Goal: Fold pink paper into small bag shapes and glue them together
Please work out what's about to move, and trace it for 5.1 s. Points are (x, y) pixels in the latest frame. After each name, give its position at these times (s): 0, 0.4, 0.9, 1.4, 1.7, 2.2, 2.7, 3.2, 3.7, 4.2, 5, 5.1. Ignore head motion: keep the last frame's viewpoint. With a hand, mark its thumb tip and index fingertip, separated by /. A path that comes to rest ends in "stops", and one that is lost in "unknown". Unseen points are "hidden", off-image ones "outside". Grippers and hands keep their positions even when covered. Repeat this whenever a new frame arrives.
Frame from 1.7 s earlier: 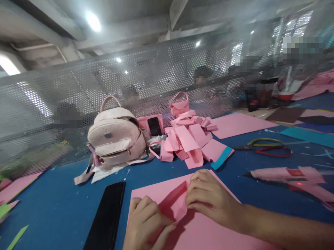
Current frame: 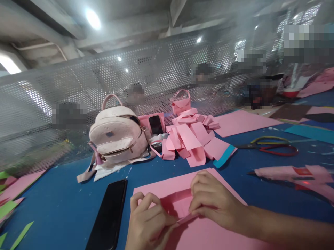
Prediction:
folded pink paper bag: (177, 207) (179, 203) (181, 208) (178, 214) (175, 215) (181, 218) (184, 218) (182, 215) (184, 212) (190, 214) (180, 214) (178, 214)
left hand: (175, 213)/(176, 223) (177, 219)/(172, 221) (183, 239)/(183, 233) (188, 225)/(170, 179) (176, 196)/(176, 186) (177, 202)/(176, 185) (172, 200)/(178, 185) (163, 186)/(176, 185) (162, 176)/(176, 184) (163, 179)/(177, 185) (163, 225)/(162, 171) (156, 229)/(157, 172)
right hand: (192, 204)/(194, 214) (192, 191)/(196, 198) (188, 188)/(179, 183) (188, 192)/(182, 189) (191, 195)/(179, 187) (189, 207)/(180, 196) (198, 212)/(174, 191) (191, 203)/(193, 205) (196, 186)/(201, 194) (199, 185)/(205, 189) (202, 218)/(187, 208) (207, 219)/(187, 210)

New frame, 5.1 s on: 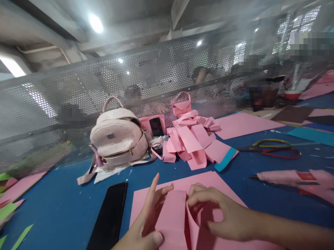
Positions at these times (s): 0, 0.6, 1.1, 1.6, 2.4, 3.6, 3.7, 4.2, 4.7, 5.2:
folded pink paper bag: (179, 219) (184, 207) (180, 211) (179, 219) (175, 208) (177, 223) (181, 223) (180, 210) (176, 209) (177, 204)
left hand: (156, 235)/(158, 175) (176, 216)/(178, 192) (164, 195)/(176, 186) (168, 198)/(179, 186) (164, 214)/(168, 183) (168, 237)/(174, 185) unknown
right hand: (208, 225)/(187, 215) (190, 201)/(191, 201) (186, 199)/(187, 192) (192, 216)/(176, 186) (190, 206)/(176, 182) outside/(174, 194) (195, 240)/(174, 194) (197, 203)/(177, 181) (191, 204)/(174, 177) (198, 222)/(180, 183)

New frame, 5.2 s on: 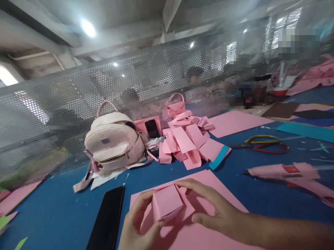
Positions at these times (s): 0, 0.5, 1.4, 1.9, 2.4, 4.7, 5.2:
folded pink paper bag: (171, 205) (173, 221) (174, 219) (180, 224) (176, 229) (160, 195) (164, 198)
pink hot glue gun: (289, 174) (289, 174) (289, 174) (289, 174) (289, 174) (289, 174) (252, 178)
left hand: (164, 214)/(159, 194) (169, 246)/(165, 205) (169, 238)/(167, 209) (176, 237)/(176, 215) (165, 221)/(165, 221) (155, 202)/(147, 178) (158, 207)/(149, 179)
right hand: (191, 220)/(174, 183) (190, 228)/(174, 198) (193, 227)/(176, 207) (185, 207)/(181, 208) (174, 209)/(170, 214) unknown

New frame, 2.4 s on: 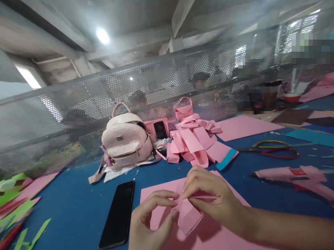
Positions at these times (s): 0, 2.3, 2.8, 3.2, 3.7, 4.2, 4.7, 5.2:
folded pink paper bag: (188, 213) (170, 190) (174, 192) (173, 191) (169, 188) stops
pink hot glue gun: (296, 176) (296, 176) (261, 178) (234, 179) (200, 180) (192, 179) (192, 177) (195, 175)
left hand: (178, 206)/(178, 208) (166, 194)/(157, 174) (169, 198)/(159, 175) stops

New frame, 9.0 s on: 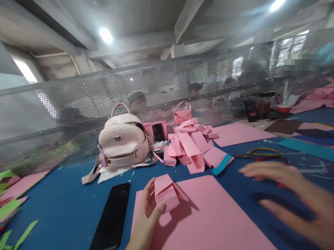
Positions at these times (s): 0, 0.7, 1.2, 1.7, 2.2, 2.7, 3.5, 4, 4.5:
folded pink paper bag: (168, 194) (172, 197) (172, 198) (172, 198) (172, 196) (174, 199) (178, 204) stops
left hand: (160, 198)/(155, 178) (165, 209)/(161, 178) (165, 210)/(162, 179) (166, 210)/(162, 180) (168, 212)/(164, 179) (166, 207)/(165, 182) (176, 225)/(168, 187) (178, 223)/(169, 198) (176, 225)/(170, 202)
right hand: (251, 194)/(245, 174) (183, 219)/(175, 184) (184, 219)/(175, 188) (183, 213)/(174, 187) (182, 211)/(175, 188) (185, 196)/(180, 190) (182, 195)/(180, 196) stops

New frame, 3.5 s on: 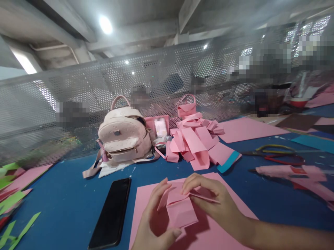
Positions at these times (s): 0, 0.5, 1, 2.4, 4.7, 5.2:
folded pink paper bag: (182, 205) (181, 205) (181, 206) (182, 211) (179, 208) (177, 198)
left hand: (180, 228)/(171, 186) (181, 227)/(172, 197) (180, 229)/(173, 202) (181, 240)/(173, 208) unknown
right hand: (187, 195)/(185, 196) (187, 195)/(185, 196) (186, 197)/(185, 197) (187, 200)/(185, 202) (188, 201)/(183, 203) (184, 223)/(173, 191)

